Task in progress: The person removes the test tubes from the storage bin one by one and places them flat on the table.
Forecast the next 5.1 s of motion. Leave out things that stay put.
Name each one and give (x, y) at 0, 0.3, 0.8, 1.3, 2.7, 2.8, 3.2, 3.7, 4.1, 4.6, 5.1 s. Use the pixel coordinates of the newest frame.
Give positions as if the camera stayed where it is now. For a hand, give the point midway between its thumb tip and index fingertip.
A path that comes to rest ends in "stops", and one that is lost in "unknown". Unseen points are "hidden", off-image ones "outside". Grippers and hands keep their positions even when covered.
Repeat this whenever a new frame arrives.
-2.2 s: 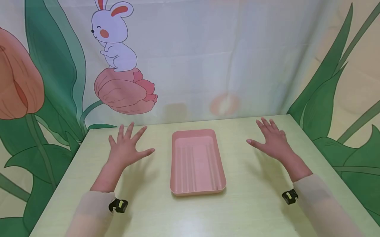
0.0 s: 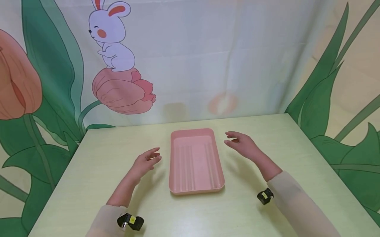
clear glass test tube: (214, 165) (214, 165) (214, 165) (214, 165) (214, 165) (214, 165) (214, 165) (209, 167) (203, 167) stops
left hand: (160, 149) (160, 151) (163, 157) (164, 161) (168, 165) stops
right hand: (218, 135) (215, 136) (211, 138) (209, 137) (203, 143) (204, 143) (203, 147) (199, 149) (197, 153) (196, 156) (196, 157)

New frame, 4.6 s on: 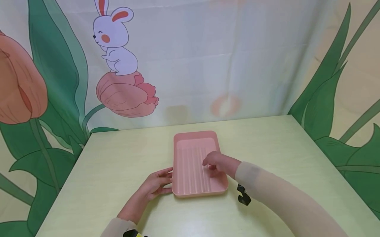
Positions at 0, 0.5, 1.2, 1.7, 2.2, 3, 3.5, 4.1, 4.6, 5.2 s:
clear glass test tube: (205, 169) (205, 169) (205, 169) (205, 167) (205, 162) (206, 155) (209, 149) (216, 143) (225, 143) (233, 144)
right hand: (199, 158) (199, 159) (199, 156) (198, 153) (198, 150) (198, 143) (201, 137) (207, 130) (216, 130) (222, 132)

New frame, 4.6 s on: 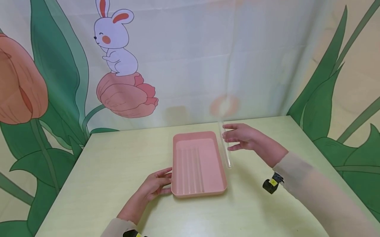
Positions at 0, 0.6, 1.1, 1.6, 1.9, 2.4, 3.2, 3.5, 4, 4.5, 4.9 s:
clear glass test tube: (224, 143) (232, 145) (234, 147) (233, 148) (234, 151) (233, 155) (233, 159) stops
right hand: (215, 130) (221, 132) (222, 135) (223, 139) (223, 141) (222, 145) stops

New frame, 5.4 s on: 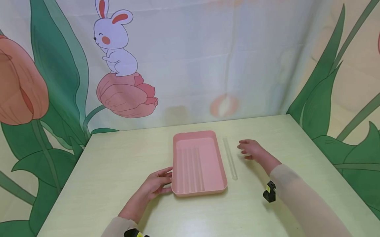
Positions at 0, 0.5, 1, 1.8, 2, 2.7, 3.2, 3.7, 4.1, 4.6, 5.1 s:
right hand: (229, 142) (229, 135) (220, 133) (205, 138) (202, 139) (196, 142) (195, 144) (195, 148) (193, 152) (193, 157) (193, 156)

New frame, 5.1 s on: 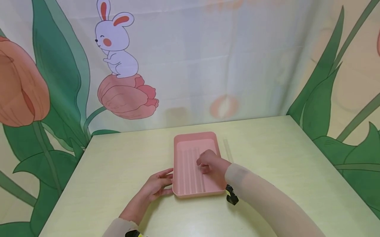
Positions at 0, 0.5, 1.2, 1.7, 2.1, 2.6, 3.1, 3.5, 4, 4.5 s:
clear glass test tube: (200, 170) (200, 169) (201, 166) (202, 164) (205, 159) (209, 155) (216, 152) (224, 149) (238, 148) (244, 148)
right hand: (193, 157) (193, 157) (194, 153) (194, 150) (196, 144) (199, 139) (205, 135) (213, 133) (224, 132) (229, 133)

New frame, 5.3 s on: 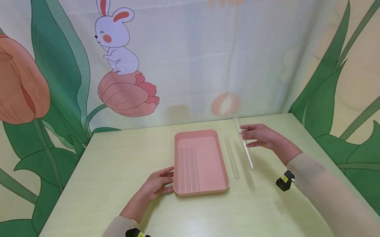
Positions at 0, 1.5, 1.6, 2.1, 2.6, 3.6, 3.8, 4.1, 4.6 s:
clear glass test tube: (245, 144) (244, 152) (243, 153) (239, 156) (239, 157) stops
right hand: (231, 130) (231, 139) (230, 140) (227, 142) stops

